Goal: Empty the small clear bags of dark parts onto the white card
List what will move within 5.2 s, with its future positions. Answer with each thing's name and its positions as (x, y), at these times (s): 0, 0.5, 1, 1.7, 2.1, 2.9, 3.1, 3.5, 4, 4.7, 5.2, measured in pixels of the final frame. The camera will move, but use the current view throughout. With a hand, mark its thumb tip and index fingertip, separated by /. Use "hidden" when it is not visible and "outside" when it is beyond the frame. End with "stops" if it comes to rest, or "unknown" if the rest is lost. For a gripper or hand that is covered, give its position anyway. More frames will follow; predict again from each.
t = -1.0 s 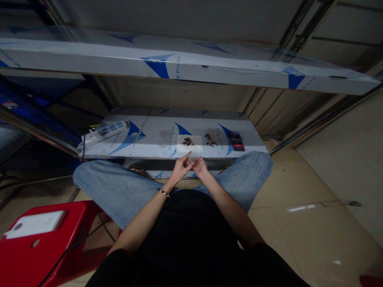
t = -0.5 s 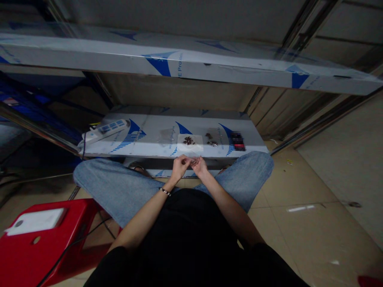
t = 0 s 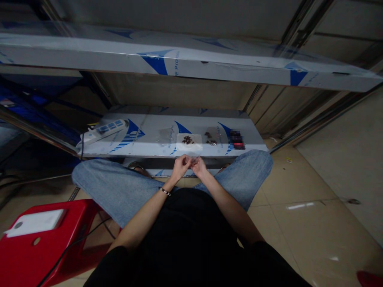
small clear plastic bag: (193, 162) (193, 162) (193, 162) (166, 137) hidden hidden hidden hidden hidden hidden hidden
small clear plastic bag: hidden hidden hidden hidden hidden hidden hidden hidden hidden (220, 135) (208, 136)
left hand: (192, 160)/(191, 162) (192, 160)/(191, 162) (191, 158)/(190, 160) (163, 136)/(163, 134) (168, 141)/(168, 141) (185, 156)/(189, 153) (186, 157)/(190, 154) (186, 159)/(191, 156) (190, 161)/(194, 160) (188, 161)/(192, 159) (189, 156)/(193, 157)
right hand: (197, 157)/(195, 157) (197, 156)/(196, 159) (198, 153)/(197, 159) (197, 156)/(198, 159) (200, 143)/(200, 142) (198, 129)/(194, 129) (197, 129)/(193, 131) unknown

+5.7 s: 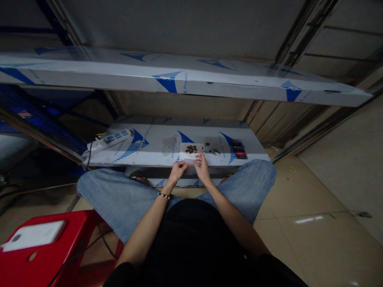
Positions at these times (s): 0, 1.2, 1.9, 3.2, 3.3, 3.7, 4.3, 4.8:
left hand: (191, 163)/(189, 168) (192, 166)/(192, 167) (190, 166)/(191, 166) (193, 167)/(193, 169) (193, 167)/(192, 169) (189, 168)/(189, 169) (190, 168)/(190, 170) (189, 162)/(188, 160)
right hand: (194, 161)/(194, 155) (190, 168)/(192, 169) (192, 167)/(191, 169) (192, 164)/(192, 166) (192, 165)/(192, 166) (194, 167)/(195, 168) (195, 167)/(194, 165) (197, 159)/(196, 159)

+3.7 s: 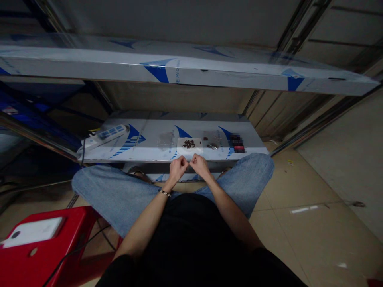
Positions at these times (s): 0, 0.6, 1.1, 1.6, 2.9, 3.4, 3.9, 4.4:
small clear plastic bag: (189, 161) (189, 160) (190, 160) (189, 159) (194, 163) (194, 165) (193, 163) (167, 141)
left hand: (186, 163)/(186, 165) (187, 164)/(187, 165) (186, 157)/(186, 155) (182, 156)/(184, 156) (194, 164)/(193, 160) (194, 163)/(195, 164) (190, 160)/(191, 161) (164, 139)/(165, 138)
right hand: (192, 163)/(192, 163) (192, 162)/(191, 160) (194, 155)/(193, 154) (193, 155)/(192, 153) (204, 153)/(200, 158) (202, 153)/(200, 161) (199, 156)/(201, 164) (197, 158)/(201, 165)

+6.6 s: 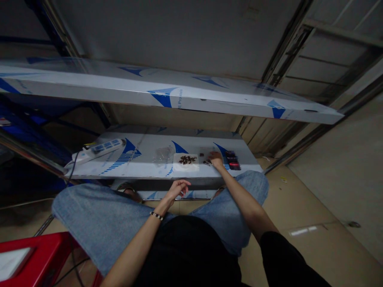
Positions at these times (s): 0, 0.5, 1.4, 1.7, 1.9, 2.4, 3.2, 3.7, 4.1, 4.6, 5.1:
small clear plastic bag: hidden (210, 159) (185, 179) (184, 178) (184, 178) (187, 178) (186, 181) (186, 181) (185, 180) (185, 178) (186, 177)
left hand: (188, 186)/(191, 185) (187, 186)/(190, 186) (187, 177)/(185, 176) (183, 175)/(181, 172) (181, 174)/(177, 170) (186, 177)/(187, 176) (188, 182)/(189, 185) (186, 181)/(186, 186) (184, 181)/(184, 185) (180, 178)/(181, 181) (185, 181)/(184, 183)
right hand: (210, 156)/(212, 156) (212, 158)/(212, 158) (189, 171)/(188, 171) (189, 174)/(189, 174) (189, 173)/(190, 174) (187, 174)/(190, 177) (184, 178)/(187, 180) (184, 179)/(186, 180) (183, 179)/(185, 180) (186, 179)/(189, 180) (186, 178)/(188, 174)

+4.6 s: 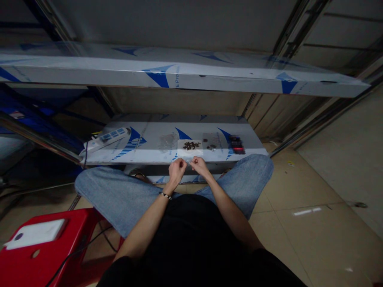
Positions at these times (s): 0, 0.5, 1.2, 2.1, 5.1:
right hand: (189, 163)/(193, 164) (190, 162)/(192, 158) (191, 159)/(192, 157) (201, 152)/(196, 157) (204, 136)/(200, 137)

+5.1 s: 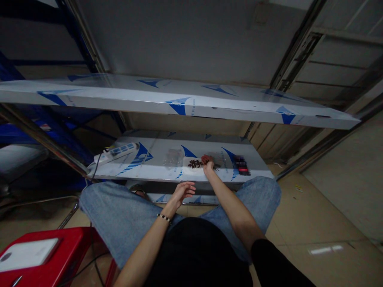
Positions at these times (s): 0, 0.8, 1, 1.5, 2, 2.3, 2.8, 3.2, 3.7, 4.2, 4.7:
small clear plastic bag: hidden hidden hidden (216, 168) (195, 186) (192, 184) (196, 179) (195, 180) (194, 180) (197, 185) (196, 186)
left hand: (191, 187)/(194, 184) (190, 187)/(193, 185) (190, 187)/(192, 184) (188, 184)/(190, 184) (198, 184)/(198, 183) (197, 183)/(197, 185) (195, 181)/(192, 178) (193, 180)/(188, 171) (191, 179)/(190, 176) (199, 186)/(199, 188) (197, 184)/(197, 190)
right hand: (209, 155)/(206, 156) (205, 154)/(201, 152) (213, 157)/(212, 153) (219, 169)/(219, 167) (198, 181)/(198, 179) (195, 180)/(194, 176) (201, 179)/(203, 173) (201, 177)/(201, 177) (201, 178)/(201, 178) (196, 182)/(197, 184) (194, 182)/(195, 185)

